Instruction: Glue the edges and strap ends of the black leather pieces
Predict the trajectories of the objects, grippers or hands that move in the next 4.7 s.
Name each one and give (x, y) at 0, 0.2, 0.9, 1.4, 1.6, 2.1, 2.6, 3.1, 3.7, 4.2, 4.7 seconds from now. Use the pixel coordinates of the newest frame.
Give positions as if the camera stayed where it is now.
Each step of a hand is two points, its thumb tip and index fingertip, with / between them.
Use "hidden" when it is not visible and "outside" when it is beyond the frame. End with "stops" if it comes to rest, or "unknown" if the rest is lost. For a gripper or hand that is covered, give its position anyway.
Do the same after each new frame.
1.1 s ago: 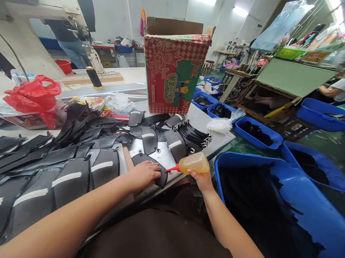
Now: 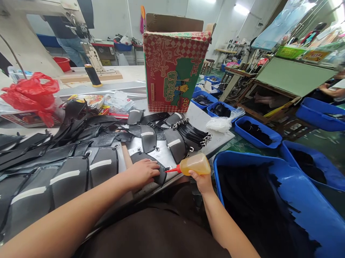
yellow glue bottle with red nozzle: (194, 166) (194, 167) (194, 173) (195, 169) (203, 170) (215, 171) (211, 168) (201, 166) (199, 164) (199, 168) (199, 172)
black leather piece with metal rings: (149, 167) (149, 167) (150, 166) (150, 166) (150, 167) (160, 174) (150, 163) (157, 166) (158, 167) (158, 167) hidden
left hand: (153, 178)/(157, 178) (154, 177)/(158, 175) (153, 177)/(158, 175) (153, 176)/(157, 176) (151, 167)/(149, 165) (157, 172)/(161, 168) (149, 160)/(157, 169) (149, 170)/(155, 174) stops
right hand: (188, 170)/(190, 163) (189, 171)/(190, 164) (190, 179)/(190, 171) (191, 173)/(193, 165) (200, 175)/(200, 164) (212, 173)/(210, 165) (208, 170)/(207, 162) (193, 168)/(197, 161) (192, 167)/(195, 161) (193, 171)/(195, 164) (193, 174)/(194, 168)

